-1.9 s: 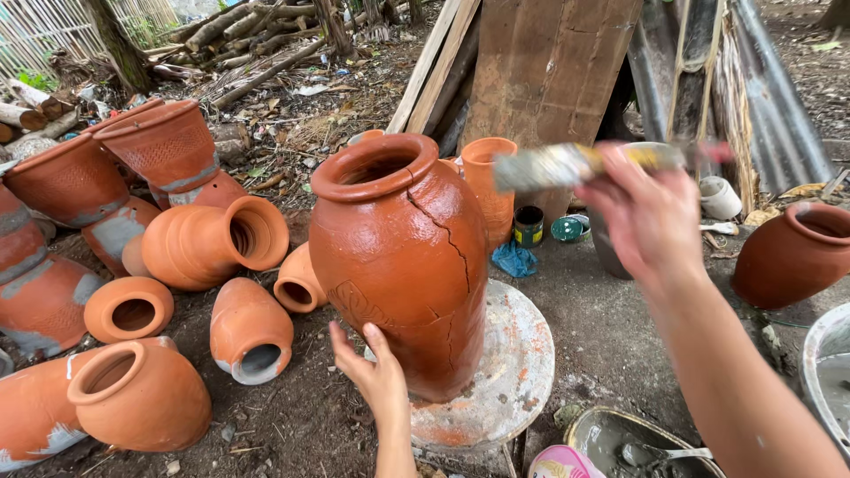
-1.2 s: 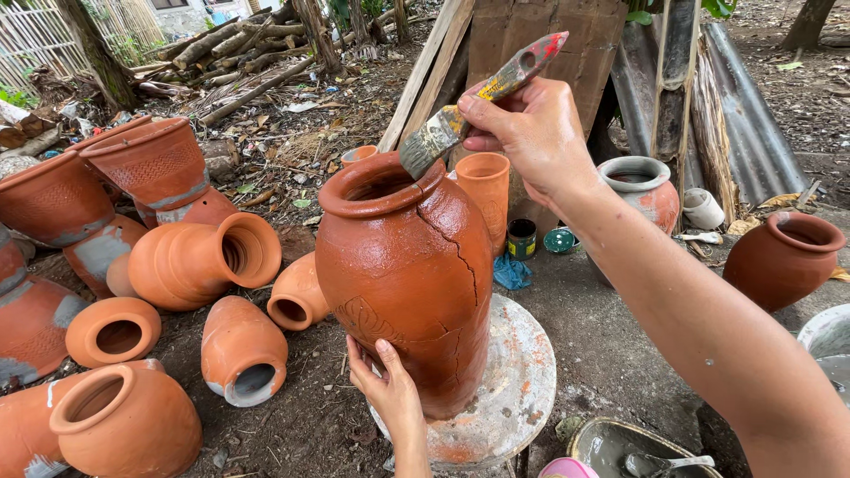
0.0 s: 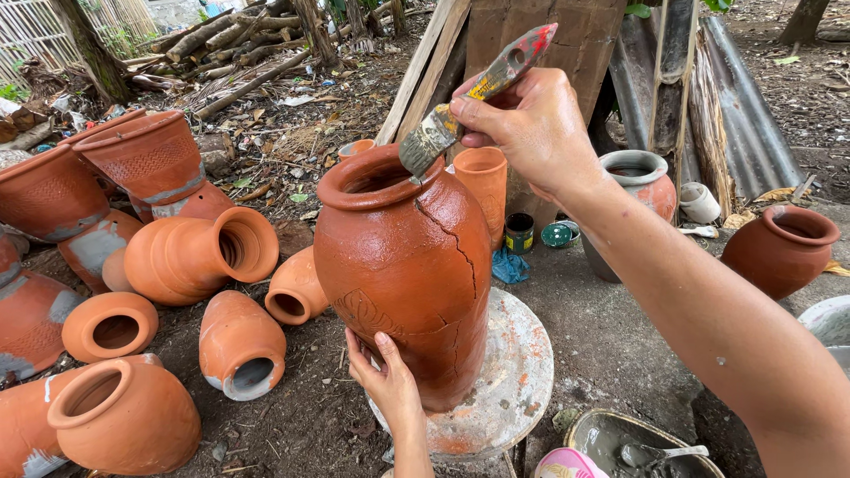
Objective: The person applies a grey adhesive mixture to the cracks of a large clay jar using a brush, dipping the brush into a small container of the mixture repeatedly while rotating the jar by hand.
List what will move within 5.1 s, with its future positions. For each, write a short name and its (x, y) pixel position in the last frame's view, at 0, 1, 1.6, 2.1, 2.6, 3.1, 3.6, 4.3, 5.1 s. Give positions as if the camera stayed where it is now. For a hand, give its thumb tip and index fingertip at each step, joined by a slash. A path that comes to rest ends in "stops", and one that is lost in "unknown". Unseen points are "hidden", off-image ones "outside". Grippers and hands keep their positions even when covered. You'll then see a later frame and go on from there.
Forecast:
large cracked terracotta jar: (406, 275) (405, 273) (406, 272) (405, 271) (405, 270) (404, 270) (401, 268) (396, 250) (390, 241)
paintbrush with red-tipped handle: (475, 96) (507, 179) (515, 187) (521, 192) (523, 196) (526, 201) (529, 206) (662, 379) (640, 427)
left hand: (379, 332)/(345, 329) (379, 333)/(345, 328) (380, 332)/(345, 329) (380, 334)/(344, 328) (378, 334)/(344, 328) (376, 333)/(342, 328) (375, 336)/(340, 332) (355, 341)/(328, 334) (367, 340)/(342, 334)
right hand: (458, 104)/(456, 100) (494, 196)/(491, 175) (506, 201)/(502, 181) (512, 207)/(507, 187) (517, 210)/(512, 190) (516, 216)/(515, 197) (520, 221)/(518, 201) (643, 373)/(656, 370) (629, 423)/(637, 422)

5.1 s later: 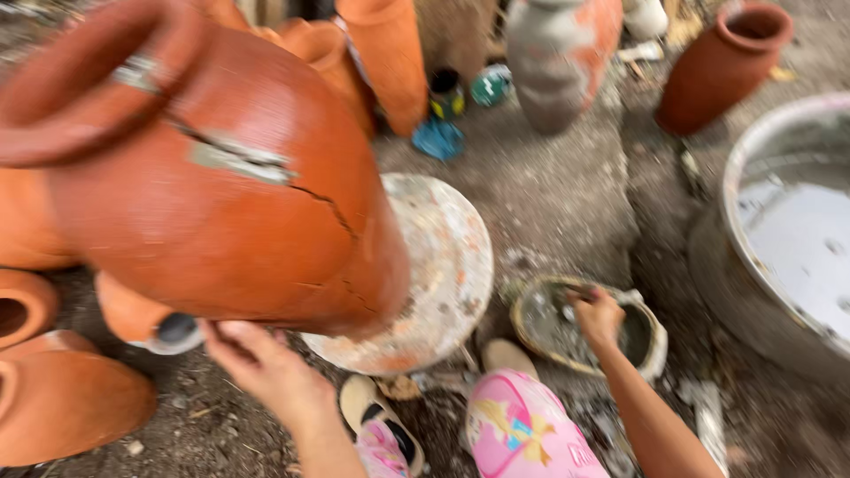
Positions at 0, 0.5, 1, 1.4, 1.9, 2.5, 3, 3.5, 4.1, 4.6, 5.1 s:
large cracked terracotta jar: (232, 179) (258, 206) (256, 211) (255, 213) (255, 210) (254, 209) (250, 209) (251, 210) (250, 207) (244, 205) (244, 196)
paintbrush with red-tipped handle: (582, 297) hidden hidden hidden hidden hidden hidden hidden hidden hidden (600, 231)
right hand: (572, 296)/(580, 292) (535, 182)/(547, 152) (382, 207)/(392, 174) (384, 220)/(395, 186) (393, 234)/(400, 201) (403, 238)/(408, 211) (408, 244)/(413, 214) (413, 248)/(423, 226) (411, 252)/(425, 230) (413, 256)/(427, 234) (635, 191)/(652, 179)

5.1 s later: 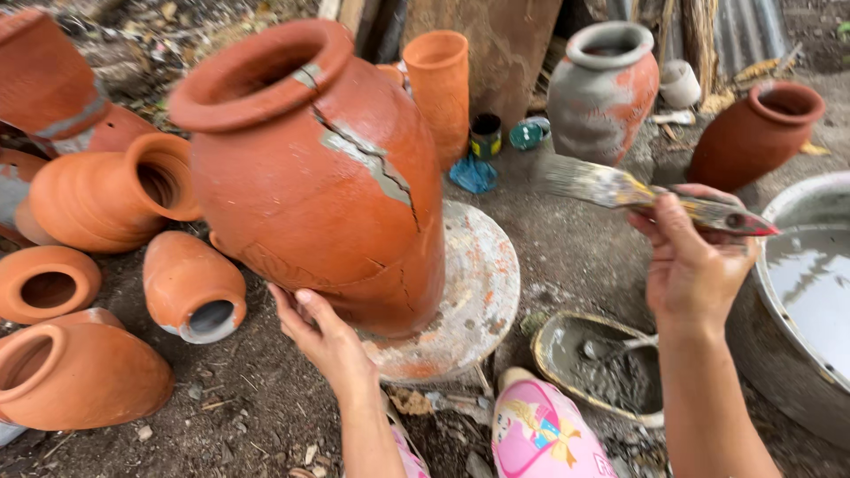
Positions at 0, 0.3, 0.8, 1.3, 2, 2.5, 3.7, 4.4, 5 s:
large cracked terracotta jar: (325, 186) (317, 194) (384, 190) (369, 183) (244, 320) (322, 328) (340, 314) (353, 303) (361, 296)
paintbrush with red-tipped handle: (648, 199) (621, 316) (595, 377) (564, 350) stops
left hand: (302, 292)/(267, 286) (264, 317)/(244, 301) (312, 137)/(260, 86) (337, 35)/(304, 49) (58, 234)/(75, 275) (139, 358)/(146, 366) (269, 301)/(274, 299) unknown
right hand: (667, 203)/(683, 195) (633, 303)/(634, 305) (608, 400)/(588, 373) (469, 288)/(460, 312) (401, 234)/(394, 257) (451, 227)/(467, 248) (634, 257)/(641, 259) (796, 318)/(798, 336) (585, 313)/(573, 310)

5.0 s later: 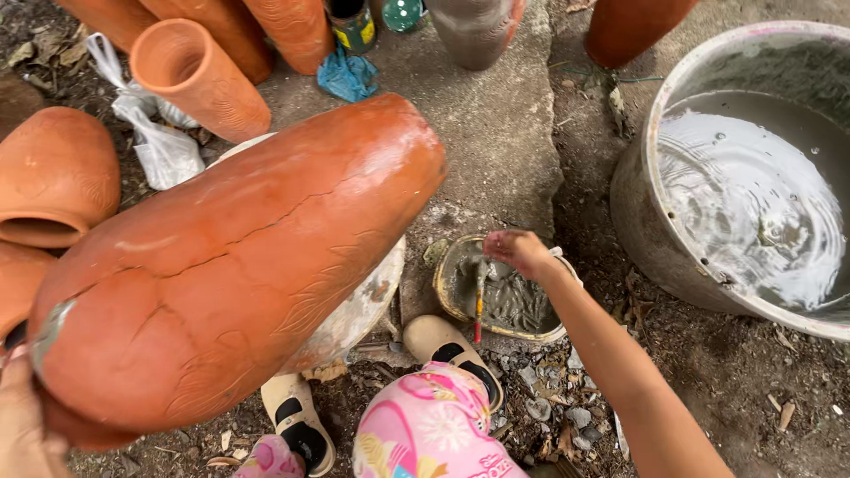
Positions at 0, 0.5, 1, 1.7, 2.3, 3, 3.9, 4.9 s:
large cracked terracotta jar: (232, 272) (253, 258) (243, 259) (244, 253) (256, 260) (249, 266) stops
paintbrush with red-tipped handle: (479, 300) (483, 261) (480, 275) (479, 271) (518, 269) (190, 272) (43, 347) (13, 425)
left hand: (37, 343)/(49, 343) (30, 332)/(44, 329) (28, 334)/(37, 329) (27, 332)/(41, 332) (41, 330)/(56, 326) (34, 328)/(52, 327) (28, 329)/(48, 327) (25, 330)/(48, 328)
right hand: (503, 242)/(490, 239) (487, 263)/(481, 255) (486, 277)/(486, 274) (479, 270)/(485, 271) (533, 250)/(534, 253) (315, 180)/(324, 175) (236, 223)/(243, 210) (243, 267)/(252, 251)

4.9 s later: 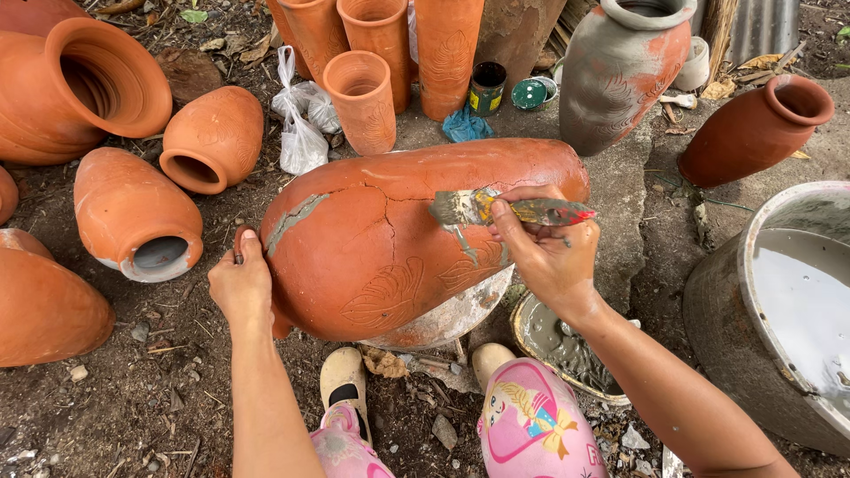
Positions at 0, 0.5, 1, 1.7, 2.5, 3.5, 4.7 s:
paintbrush with red-tipped handle: (509, 210) (513, 232) (520, 165) (484, 153) (475, 115) (516, 155) (528, 120)
right hand: (499, 209)/(503, 202) (508, 229)/(513, 221) (511, 163)/(514, 161) (474, 144)/(478, 146) (455, 111)/(460, 116) (503, 151)/(504, 154) (517, 114)/(519, 118)

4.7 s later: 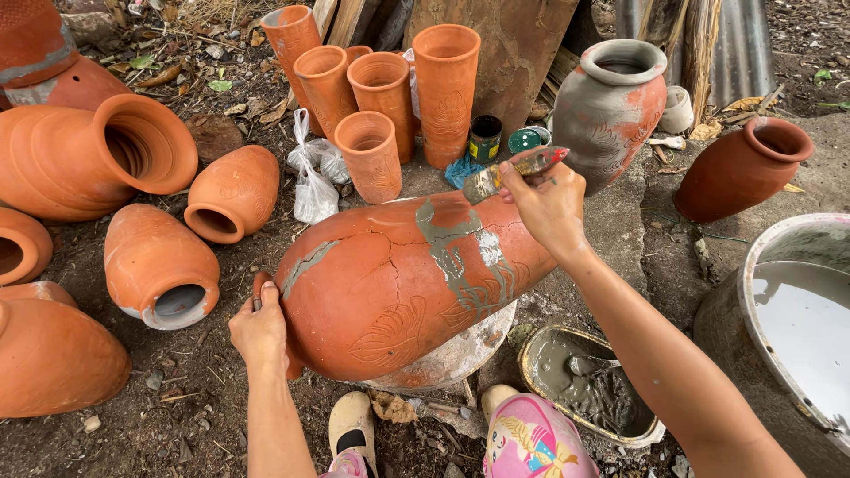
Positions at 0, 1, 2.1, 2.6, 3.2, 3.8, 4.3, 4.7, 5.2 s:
large cracked terracotta jar: (414, 279) (407, 276) (392, 274) (395, 280) (397, 276) (406, 278) stops
paintbrush with red-tipped handle: (514, 170) (539, 194) (617, 339) (575, 364) (660, 248) (606, 215) (594, 210) (586, 209) (566, 209)
left hand: (269, 283)/(269, 288) (268, 281)/(267, 285) (251, 281)/(254, 287) (252, 288)/(253, 289) (252, 283)/(249, 303) (262, 279)/(253, 285) (260, 279)/(256, 289) (258, 279)/(258, 292) (259, 277)/(264, 297)
right hand: (503, 165)/(506, 169) (531, 187)/(531, 189) (628, 322)/(627, 326) (574, 365)/(574, 355) (701, 252)/(689, 254) (629, 208)/(621, 208) (604, 205)/(600, 204) (593, 203)/(590, 202) (575, 202)/(574, 201)

